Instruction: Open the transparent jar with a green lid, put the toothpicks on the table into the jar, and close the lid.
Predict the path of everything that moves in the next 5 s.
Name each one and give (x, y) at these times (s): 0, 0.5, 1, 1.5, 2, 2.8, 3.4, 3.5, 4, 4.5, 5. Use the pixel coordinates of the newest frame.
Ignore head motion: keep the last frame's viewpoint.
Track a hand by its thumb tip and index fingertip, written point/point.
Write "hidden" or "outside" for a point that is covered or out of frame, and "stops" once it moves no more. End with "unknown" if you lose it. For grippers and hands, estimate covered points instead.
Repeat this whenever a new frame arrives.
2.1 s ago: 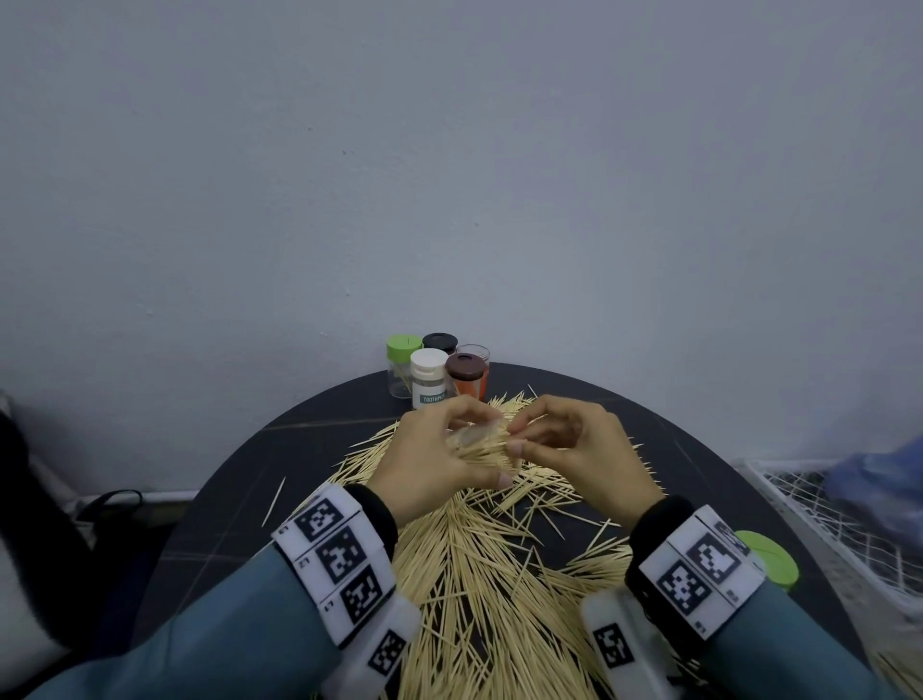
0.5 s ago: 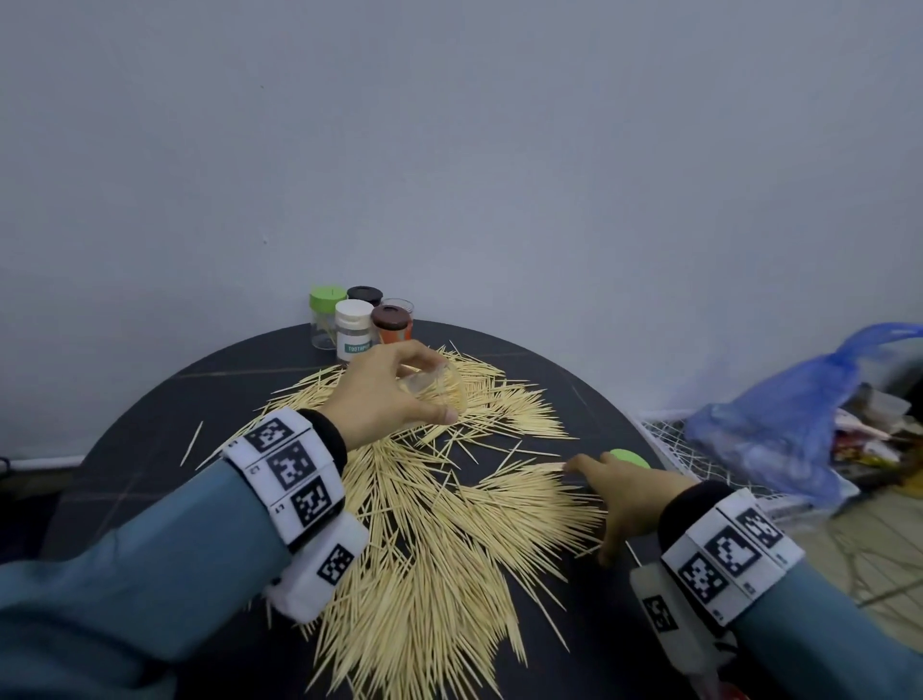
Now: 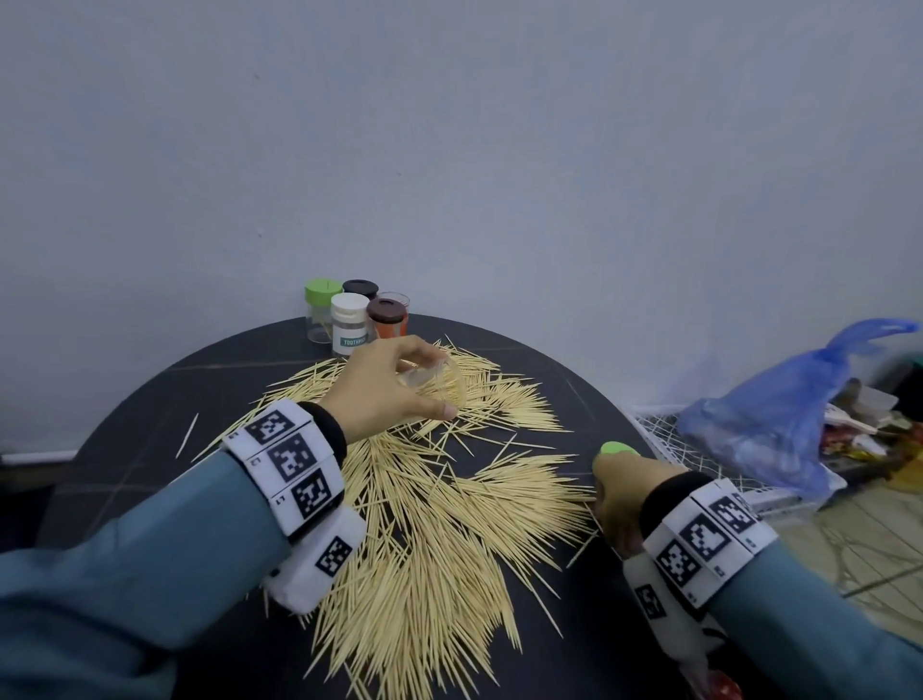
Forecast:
transparent plastic jar: (431, 381) (430, 383) (433, 386) (424, 379) (420, 383) (407, 379) (416, 396) (419, 396) (413, 386) (413, 385) (399, 363)
bunch of toothpicks: hidden hidden hidden hidden hidden (461, 411) (487, 282) (474, 294) (436, 340) (423, 360) hidden
left hand: (462, 408)/(449, 354) (462, 406)/(447, 356) (464, 410)/(452, 358) (453, 402)/(440, 352) (449, 406)/(438, 356) (435, 400)/(422, 353) (445, 407)/(430, 366) (448, 401)/(431, 364) (441, 369)/(425, 336) (442, 365)/(429, 335) (429, 360)/(408, 327)
right hand: (603, 512)/(605, 502) (518, 500)/(525, 472) (514, 555)/(520, 507) (489, 462)/(478, 445) (461, 451)/(469, 442) (441, 394)/(441, 410) (474, 288)/(466, 292) (460, 298)/(452, 304) (430, 333)/(403, 327) (428, 332)/(406, 358) (422, 342)/(416, 334)

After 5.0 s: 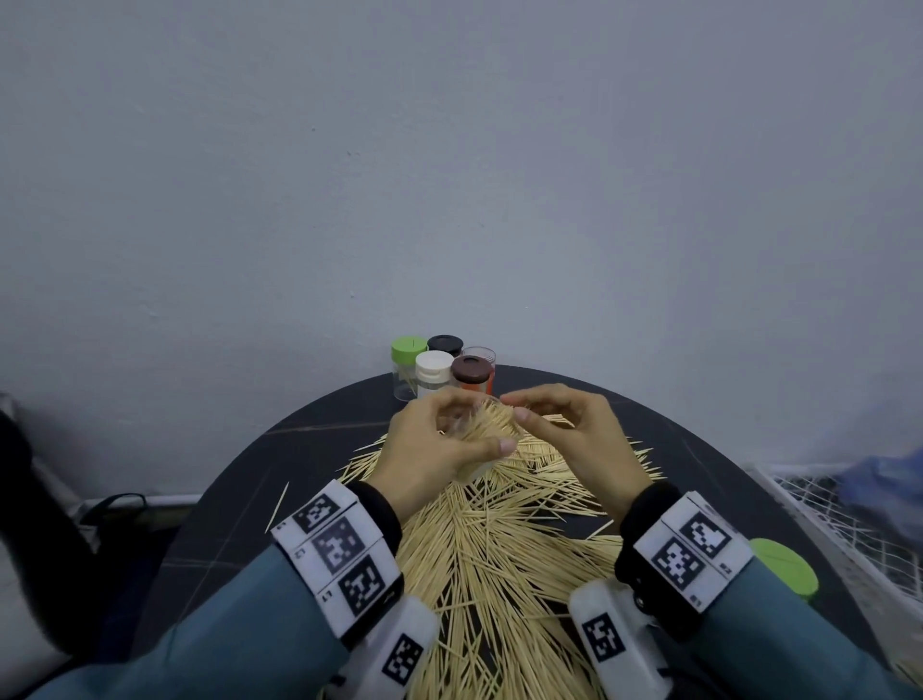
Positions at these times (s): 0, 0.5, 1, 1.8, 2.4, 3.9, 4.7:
transparent plastic jar: (483, 437) (484, 441) (480, 431) (476, 412) (482, 422) (506, 448) (504, 453)
left hand: (517, 436)/(492, 395) (523, 466)/(506, 406) (516, 456)/(497, 397) (507, 412)/(484, 370) (514, 425)/(491, 380) (541, 459)/(521, 407) (538, 464)/(519, 409)
right hand: (508, 413)/(501, 404) (502, 424)/(509, 417) (503, 423)/(507, 426) (590, 454)/(554, 413) (589, 489)/(556, 466) (613, 565)/(603, 517) (588, 506)/(592, 532)

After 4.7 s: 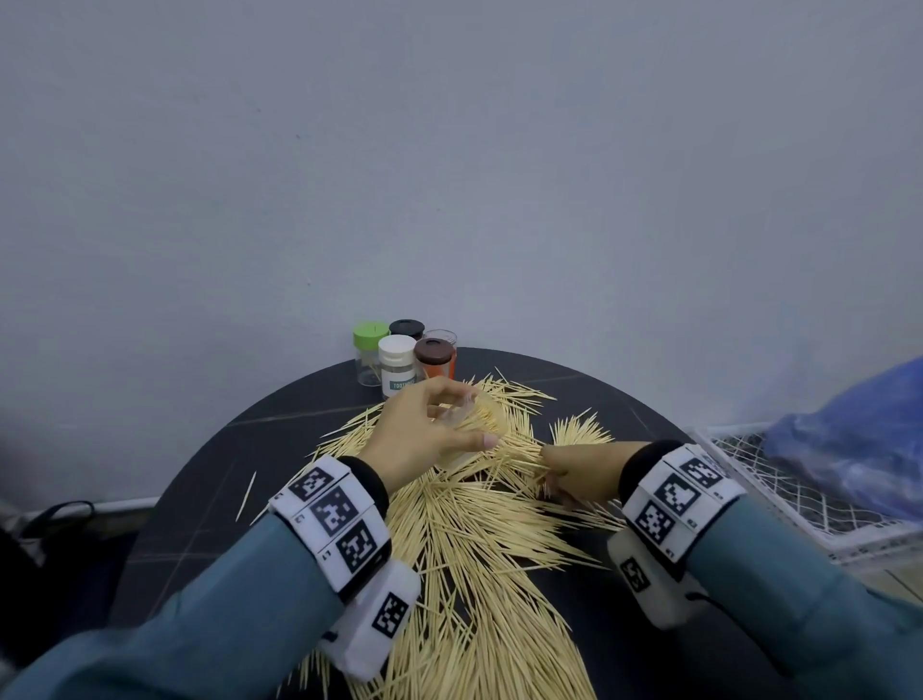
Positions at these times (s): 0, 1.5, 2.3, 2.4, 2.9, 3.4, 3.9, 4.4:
bunch of toothpicks: hidden (500, 364) (482, 396) (482, 400) (483, 410) hidden hidden hidden
left hand: (501, 433)/(481, 385) (517, 448)/(485, 395) (495, 444)/(479, 386) (496, 441)/(482, 384) (501, 442)/(491, 407) (491, 422)/(479, 396) (493, 439)/(482, 393) (486, 439)/(478, 388)
right hand: (548, 470)/(552, 492) (484, 360)/(466, 365) (473, 368)/(456, 383) (480, 365)/(463, 379) (484, 363)/(452, 374) (461, 388)/(434, 363) (482, 372)/(458, 352) (469, 383)/(447, 362)

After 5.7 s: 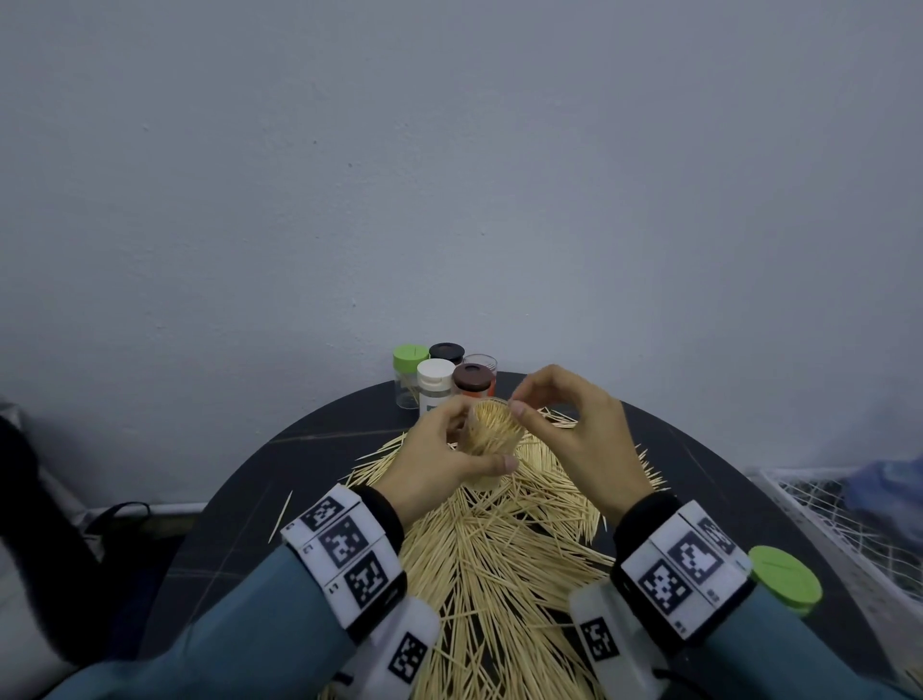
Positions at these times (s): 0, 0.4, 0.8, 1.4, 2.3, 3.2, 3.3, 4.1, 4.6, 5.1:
transparent plastic jar: (489, 439) (473, 429) (479, 434) (481, 437) (506, 437) (516, 452) (515, 452) (514, 455) (509, 452) (506, 451)
bunch of toothpicks: hidden hidden hidden hidden hidden hidden hidden hidden (565, 509) (569, 413)
left hand: (519, 459)/(502, 407) (502, 463)/(493, 402) (499, 473)/(501, 410) (505, 478)/(501, 414) (530, 474)/(522, 411) (539, 494)/(533, 427) (538, 493)/(532, 425) (537, 496)/(532, 427) (531, 491)/(526, 424) (543, 482)/(521, 429)
right hand: (508, 403)/(514, 399) (495, 432)/(489, 413) (503, 424)/(505, 424) (501, 430)/(497, 424) (668, 485)/(609, 456) (622, 559)/(606, 516) (630, 559)/(614, 506) (580, 544)/(587, 522) (559, 506)/(551, 524) (548, 411)/(553, 426)

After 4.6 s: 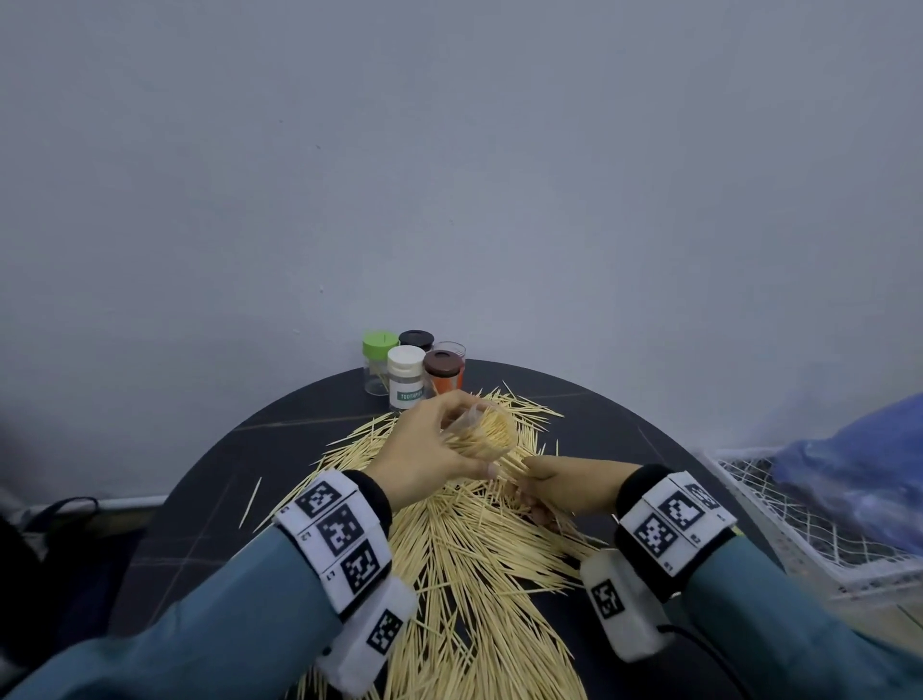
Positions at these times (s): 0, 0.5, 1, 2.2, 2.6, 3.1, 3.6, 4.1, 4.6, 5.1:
transparent plastic jar: (480, 433) (477, 432) (487, 445) (482, 451) (470, 447) (459, 433) (452, 417) (456, 427) stops
bunch of toothpicks: (531, 486) (536, 396) (537, 365) (501, 417) (482, 411) hidden hidden hidden hidden hidden
left hand: (501, 470)/(496, 407) (511, 461)/(491, 411) (514, 473)/(493, 420) (509, 461)/(493, 401) (505, 439)/(485, 395) (488, 424)/(470, 396) (477, 453)/(469, 388) (475, 465)/(480, 401) stops
right hand: (525, 484)/(518, 500) (516, 395)/(521, 408) (523, 352)/(510, 359) (513, 366)/(482, 378) (502, 383)/(461, 390) (481, 390)/(450, 369) (470, 411)/(467, 398) (466, 413)/(471, 416) (484, 406)/(493, 412) (474, 406)/(478, 407)

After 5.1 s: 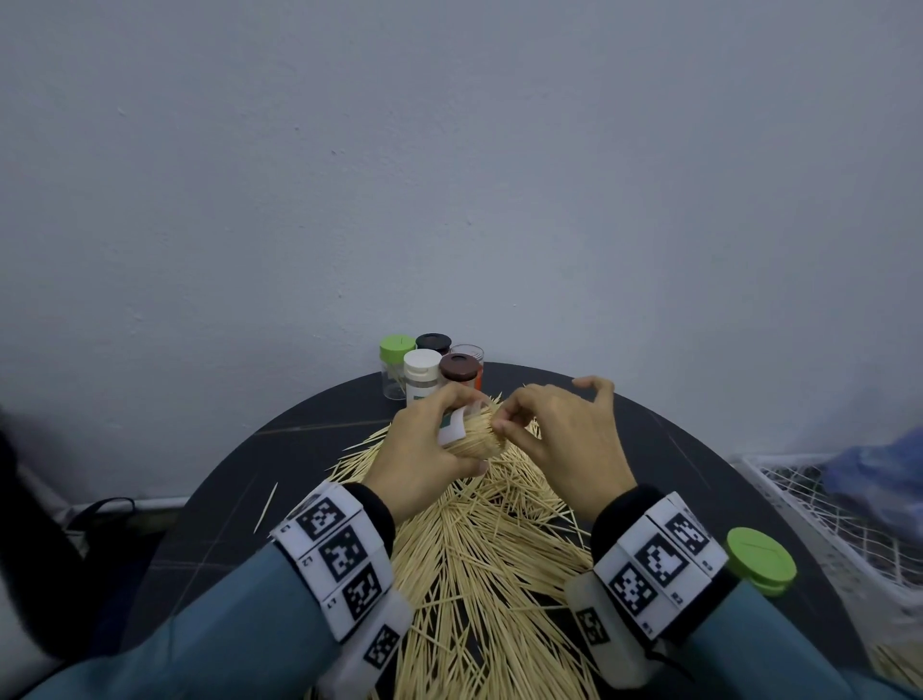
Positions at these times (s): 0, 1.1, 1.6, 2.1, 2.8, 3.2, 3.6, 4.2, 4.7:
transparent plastic jar: (470, 432) (520, 451) (522, 455) (512, 448) (502, 455) (492, 452) (485, 450) (481, 446) (493, 456)
bunch of toothpicks: hidden hidden hidden hidden hidden hidden (547, 514) (560, 474) (567, 400)
left hand: (491, 467)/(490, 401) (539, 494)/(535, 418) (539, 498)/(535, 423) (530, 489)/(527, 416) (517, 492)/(516, 421) (508, 489)/(507, 420) (505, 491)/(506, 421) (499, 484)/(498, 417) (522, 497)/(506, 444)
right hand: (487, 411)/(492, 412) (774, 649)/(783, 606) (686, 604)/(692, 581) (647, 595)/(630, 535) (545, 546)/(560, 518) (536, 532)/(542, 533) (555, 522)/(563, 540) (557, 484)/(553, 503) (548, 385)/(542, 390)

